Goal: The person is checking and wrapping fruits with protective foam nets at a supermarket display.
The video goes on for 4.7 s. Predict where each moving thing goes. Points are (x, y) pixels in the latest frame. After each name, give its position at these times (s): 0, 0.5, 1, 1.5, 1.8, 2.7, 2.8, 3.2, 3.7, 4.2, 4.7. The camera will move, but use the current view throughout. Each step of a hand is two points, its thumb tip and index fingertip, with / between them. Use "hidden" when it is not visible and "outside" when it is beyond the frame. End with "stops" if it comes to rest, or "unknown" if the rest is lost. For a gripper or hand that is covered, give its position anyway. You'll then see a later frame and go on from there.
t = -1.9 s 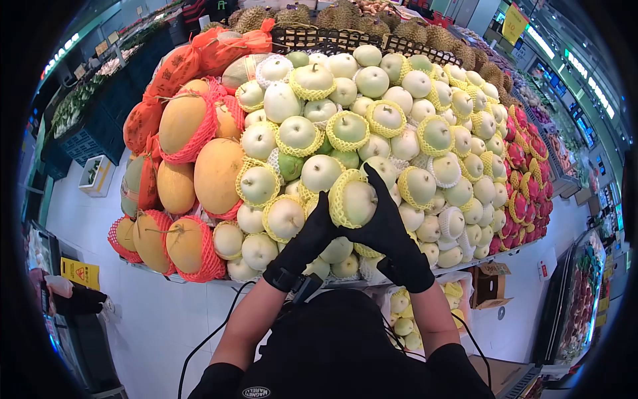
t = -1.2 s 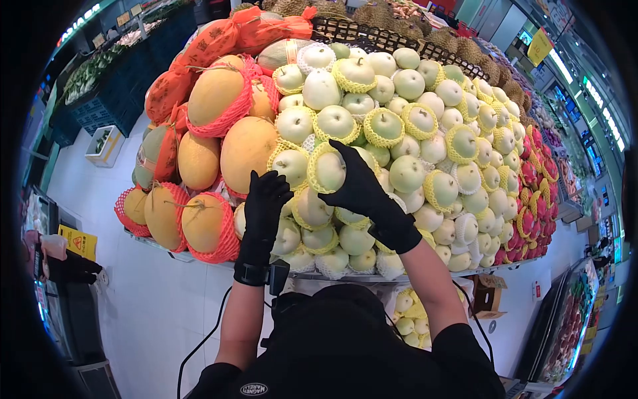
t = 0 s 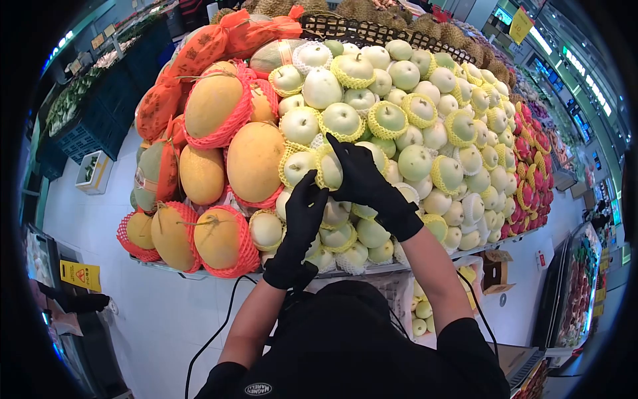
left hand: (327, 191)/(315, 172) (321, 192)/(313, 177) (296, 178)/(296, 169) (313, 190)/(314, 183) (286, 176)/(298, 184) (328, 202)/(320, 218) (343, 207)/(335, 223) (400, 236)/(395, 247) (432, 256)/(431, 258) (452, 278)/(450, 277) (453, 289)/(451, 289)
right hand: (330, 192)/(332, 134) (337, 189)/(345, 135) (355, 188)/(358, 171) (371, 198)/(372, 186) (389, 206)/(386, 218) (438, 241)/(439, 253) (445, 247)/(447, 259) (468, 277)/(467, 283) (471, 298)/(469, 302) (464, 318)/(462, 320) (460, 326)/(458, 324)

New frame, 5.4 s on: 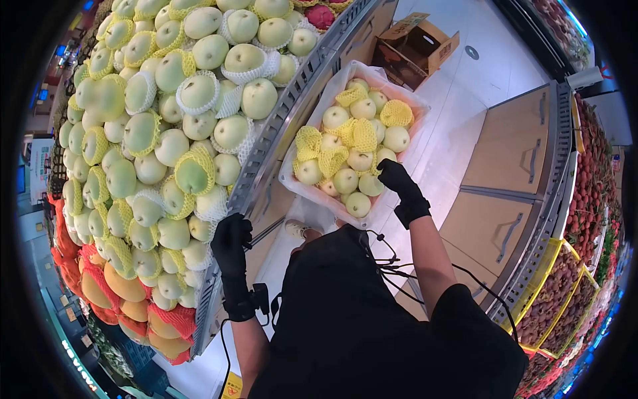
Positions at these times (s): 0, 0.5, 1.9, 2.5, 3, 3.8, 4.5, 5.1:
pale white-green melon with stem: (363, 109) (363, 109) (358, 106) (364, 98) (291, 152) (167, 244) (139, 274) (125, 293)
left hand: (237, 223)/(240, 216) (244, 223)/(247, 217) (219, 211)/(223, 206) (215, 211)/(220, 205) (260, 209)/(235, 176) (186, 253)/(160, 229) (136, 288)/(130, 265) (125, 307)/(120, 274)
right hand: (378, 174)/(379, 168) (396, 142)/(399, 133) (352, 113)/(362, 91) (357, 113)/(366, 86) (293, 175)/(293, 125) (178, 251)/(175, 217) (148, 277)/(142, 237) (144, 304)/(117, 269)

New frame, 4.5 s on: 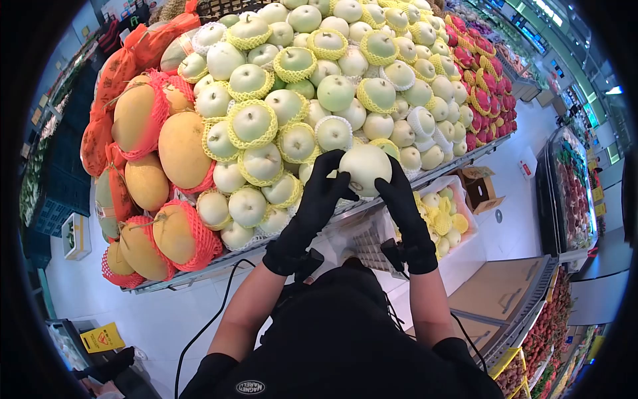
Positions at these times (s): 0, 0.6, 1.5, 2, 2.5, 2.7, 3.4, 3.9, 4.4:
pale white-green melon with stem: (365, 170) (327, 163) (322, 166) (316, 172) (317, 176) (300, 173) (297, 180) (285, 179) (302, 175)
left hand: (349, 175)/(343, 153) (305, 171)/(314, 142) (331, 198)/(306, 143) (296, 184)/(306, 154) (317, 186)/(309, 157) (298, 181)/(303, 160) (258, 171)/(297, 166) (298, 201)/(279, 156) (322, 204)/(295, 148)
right hand: (372, 181)/(379, 152) (335, 193)/(343, 139) (326, 190)/(342, 140) (312, 203)/(334, 143) (310, 205)/(333, 148) (307, 205)/(326, 144) (300, 205)/(303, 160) (287, 214)/(303, 151) (297, 205)/(323, 148)

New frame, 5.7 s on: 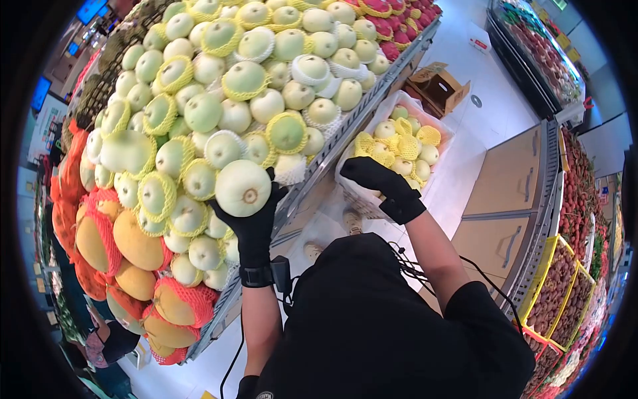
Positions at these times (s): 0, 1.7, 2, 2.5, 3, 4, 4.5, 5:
pale white-green melon with stem: (243, 188) (258, 157) (266, 151) (266, 163) (219, 213) (186, 223) (198, 186) (198, 185)
yellow foam net sleeve: (403, 128) (400, 108) (388, 102) (302, 111) (219, 172) (155, 215) (181, 214) (181, 214)
left hand: (281, 188)/(241, 172) (267, 156)/(249, 153) (267, 166)/(263, 146) (286, 182)/(264, 156) (237, 230)/(219, 204) (203, 234)/(180, 215) (190, 222)/(183, 214) (194, 219)/(172, 205)
right hand: (342, 176)/(343, 172) (407, 118)/(407, 114) (399, 112)/(395, 105) (326, 112)/(313, 104) (245, 170)/(231, 158) (200, 253)/(179, 198) (206, 204)/(201, 173) (202, 206)/(199, 167)

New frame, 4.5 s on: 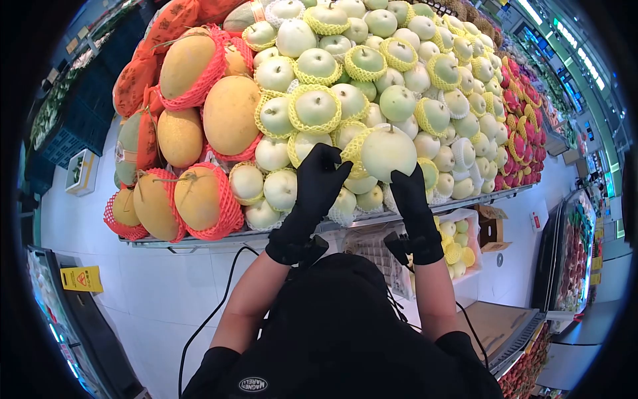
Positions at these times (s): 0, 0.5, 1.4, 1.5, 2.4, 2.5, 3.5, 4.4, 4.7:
pale white-green melon with stem: (389, 154) (389, 153) (388, 156) (384, 159) (343, 151) (341, 151) (354, 160) (369, 155) (371, 152)
yellow foam net sleeve: (357, 155) (359, 155) (366, 144) (363, 144) (366, 141) (367, 143) (353, 135) (365, 131) (365, 129)
left hand: (343, 165)/(342, 153) (354, 168)/(354, 139) (369, 176)/(354, 140) (368, 175)/(352, 139) (360, 175)/(327, 128) (360, 173)/(324, 126) (362, 188)/(327, 130) (353, 174)/(351, 157) (342, 164)/(347, 163)
right hand: (389, 173)/(392, 147) (385, 171)/(397, 143) (370, 180)/(400, 138) (367, 184)/(396, 137) (375, 158)/(380, 131) (380, 155)/(386, 129) (363, 173)/(369, 138) (374, 168)/(380, 135) (374, 169)/(387, 127)

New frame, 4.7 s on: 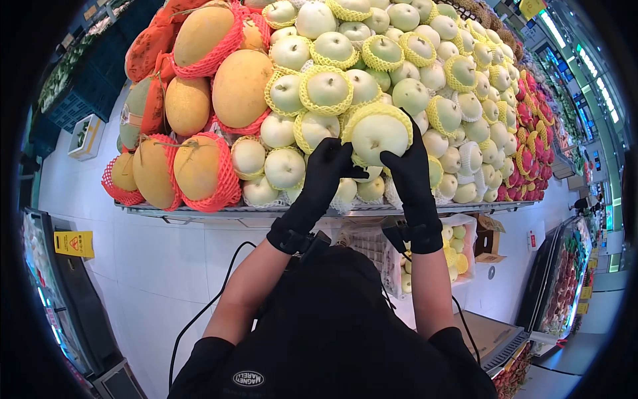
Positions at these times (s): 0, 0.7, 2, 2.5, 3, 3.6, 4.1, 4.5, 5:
pale white-green melon with stem: (379, 138) (378, 140) (343, 127) (354, 127) (349, 127) (346, 128) (332, 129) (310, 126) (356, 117)
yellow foam net sleeve: (375, 114) (379, 115) (361, 116) (369, 111) (369, 127) (343, 131) (331, 129) (325, 126) (352, 133)
left hand: (348, 146)/(352, 147) (346, 131)/(345, 118) (363, 154)/(324, 106) (371, 161)/(332, 100) (356, 143)/(335, 110) (331, 138)/(359, 129) (352, 169)/(330, 124) (311, 146)/(298, 112) (357, 155)/(337, 84)
right hand: (379, 154)/(398, 115) (377, 155)/(395, 113) (381, 130)/(381, 123) (361, 160)/(375, 124) (381, 131)/(378, 117) (373, 132)/(374, 115) (363, 139)/(362, 116) (324, 155)/(342, 103) (352, 152)/(378, 94)

